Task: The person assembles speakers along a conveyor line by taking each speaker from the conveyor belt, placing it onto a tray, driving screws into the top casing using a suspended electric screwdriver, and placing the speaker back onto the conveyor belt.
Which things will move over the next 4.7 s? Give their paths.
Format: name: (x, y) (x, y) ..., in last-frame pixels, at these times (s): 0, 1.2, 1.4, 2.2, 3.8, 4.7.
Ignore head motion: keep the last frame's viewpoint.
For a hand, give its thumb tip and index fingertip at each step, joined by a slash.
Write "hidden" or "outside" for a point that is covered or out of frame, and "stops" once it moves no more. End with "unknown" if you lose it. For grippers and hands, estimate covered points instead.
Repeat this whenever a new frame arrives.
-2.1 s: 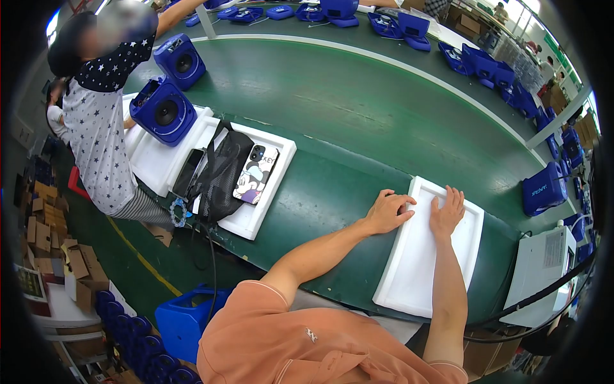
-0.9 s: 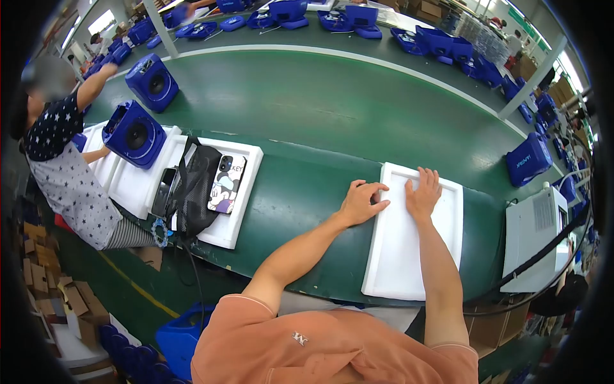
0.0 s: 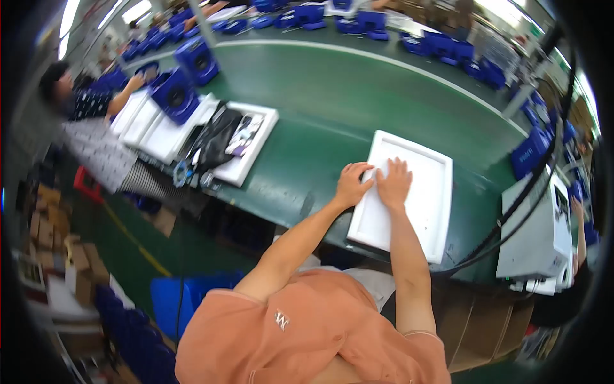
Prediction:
blue speaker: (198, 61) (198, 61) (208, 57) (394, 84) (437, 162) (437, 162)
suspended electric screwdriver: (530, 69) hidden hidden hidden (479, 84) (463, 89)
left hand: (372, 181)/(372, 167) (207, 45)/(207, 61) (194, 42)/(198, 55) (362, 84)/(369, 85) (429, 128)/(421, 119) (430, 132)/(416, 118)
right hand: (380, 171)/(391, 160) (387, 176)/(390, 165) (388, 177)/(390, 166) (435, 100)/(442, 88) (523, 2)/(509, 8) (492, 2)/(488, 8)

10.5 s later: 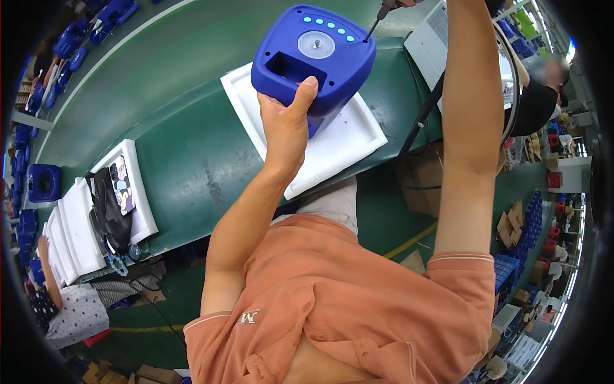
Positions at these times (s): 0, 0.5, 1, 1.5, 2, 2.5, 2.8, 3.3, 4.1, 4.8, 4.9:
blue speaker: hidden hidden (284, 95) (295, 99) (159, 66) (165, 44) (165, 46) (178, 35) (210, 16) stops

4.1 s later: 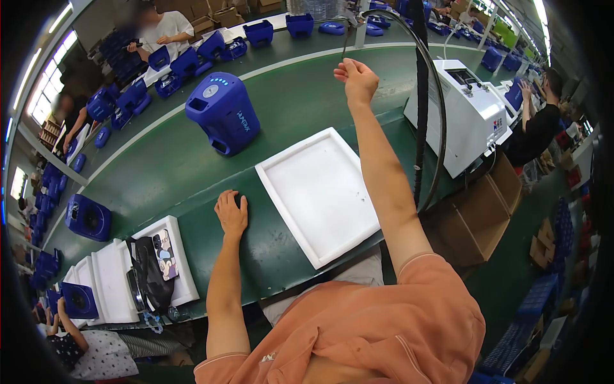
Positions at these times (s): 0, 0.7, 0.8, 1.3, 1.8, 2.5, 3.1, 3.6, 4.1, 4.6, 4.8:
left hand: (243, 198)/(236, 193) (242, 199)/(235, 193) (242, 199)/(235, 193) (242, 201)/(235, 194) (243, 200)/(236, 193) (243, 200)/(237, 194) (242, 200)/(236, 193) (241, 199)/(236, 194) (241, 199)/(236, 193) (214, 189)/(206, 185) (128, 187)/(132, 192)
right hand: (346, 59)/(344, 60) (341, 54)/(345, 57) (340, 52)/(345, 56) (340, 50)/(346, 52) (289, 162)/(291, 158) (295, 185)/(300, 166) stops

